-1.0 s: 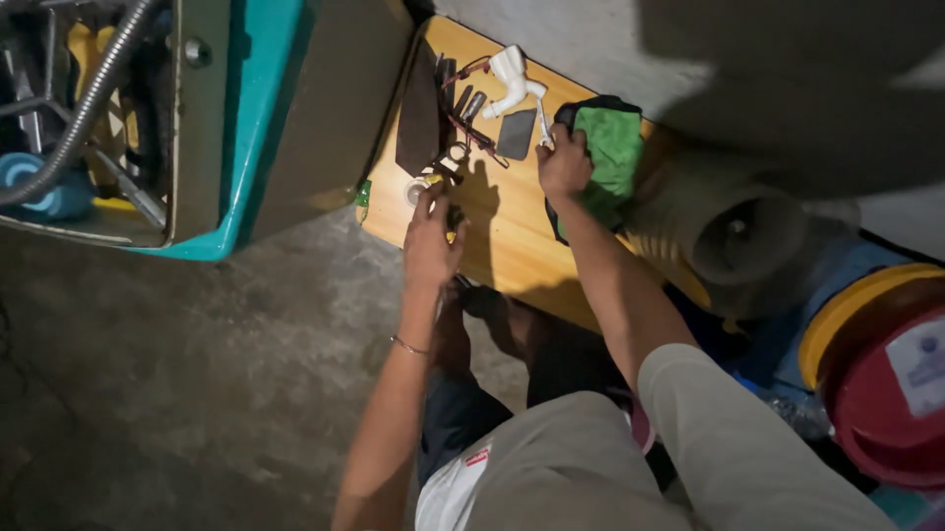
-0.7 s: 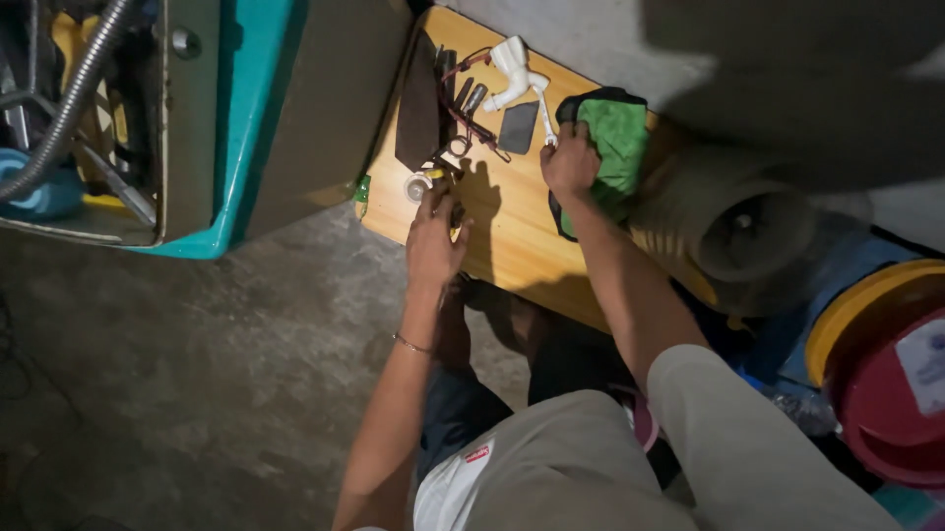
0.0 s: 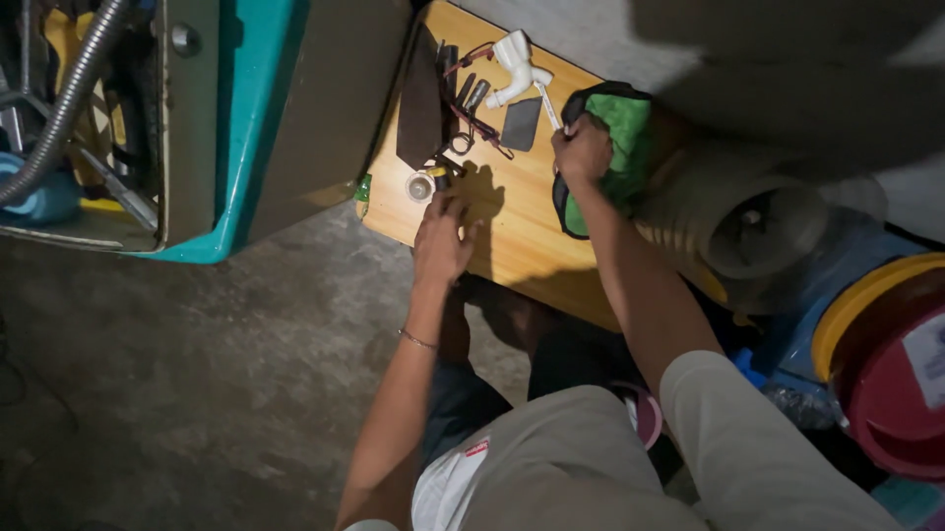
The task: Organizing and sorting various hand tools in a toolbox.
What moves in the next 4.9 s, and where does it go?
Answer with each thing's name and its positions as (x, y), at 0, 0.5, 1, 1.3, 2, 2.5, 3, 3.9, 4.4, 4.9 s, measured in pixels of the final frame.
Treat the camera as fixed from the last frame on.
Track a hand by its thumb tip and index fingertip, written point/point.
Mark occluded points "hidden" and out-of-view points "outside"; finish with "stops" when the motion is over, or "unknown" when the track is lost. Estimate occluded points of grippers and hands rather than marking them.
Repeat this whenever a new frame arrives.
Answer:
small silver wrench: (552, 112) (547, 104) (563, 124) (566, 120) (13, 74) (21, 47) outside hidden hidden hidden
trowel with black and yellow handle: (424, 122) (424, 122) (424, 122) (424, 122) (424, 122) (424, 122) (424, 122) (424, 122) (424, 122) (403, 152)
left hand: (477, 223)/(466, 200) (477, 227)/(465, 204) (477, 231)/(465, 207) (487, 211)/(466, 175) outside outside outside outside (383, 214)/(361, 190) (438, 228)/(404, 215)
right hand: (561, 128)/(572, 131) (553, 122)/(559, 114) (558, 136)/(569, 133) (559, 140)/(569, 137) (14, 43)/outside (6, 34)/outside outside outside (487, 131)/(494, 132) (484, 155)/(516, 140)

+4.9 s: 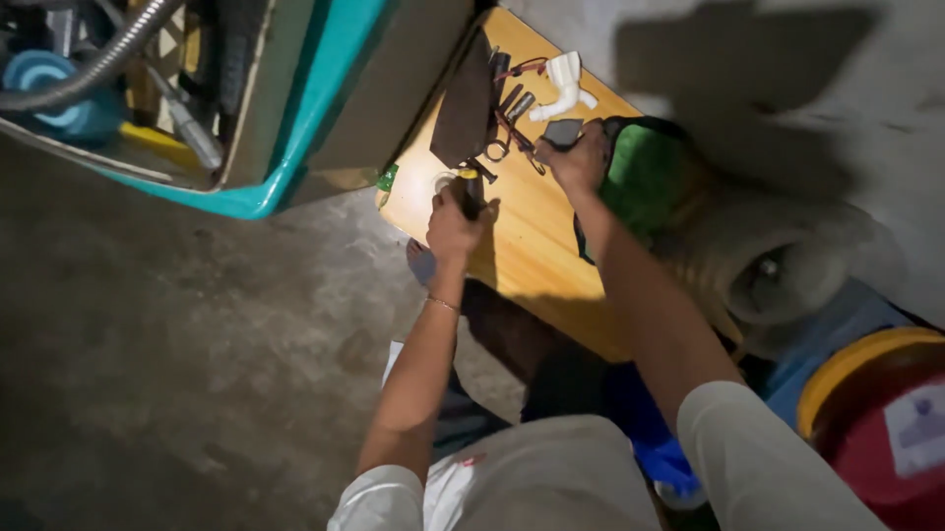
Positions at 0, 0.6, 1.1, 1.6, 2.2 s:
trowel with black and yellow handle: (465, 125) (448, 131) (592, 185) (603, 198) (604, 206)
left hand: (489, 208)/(454, 190) (467, 212)/(447, 198) (545, 258)/(551, 243) (537, 239)/(535, 209) (447, 159)/(441, 141)
right hand: (539, 145)/(574, 135) (533, 146)/(554, 123) (611, 192)/(608, 179) (609, 211)/(623, 203) (495, 122)/(482, 112)

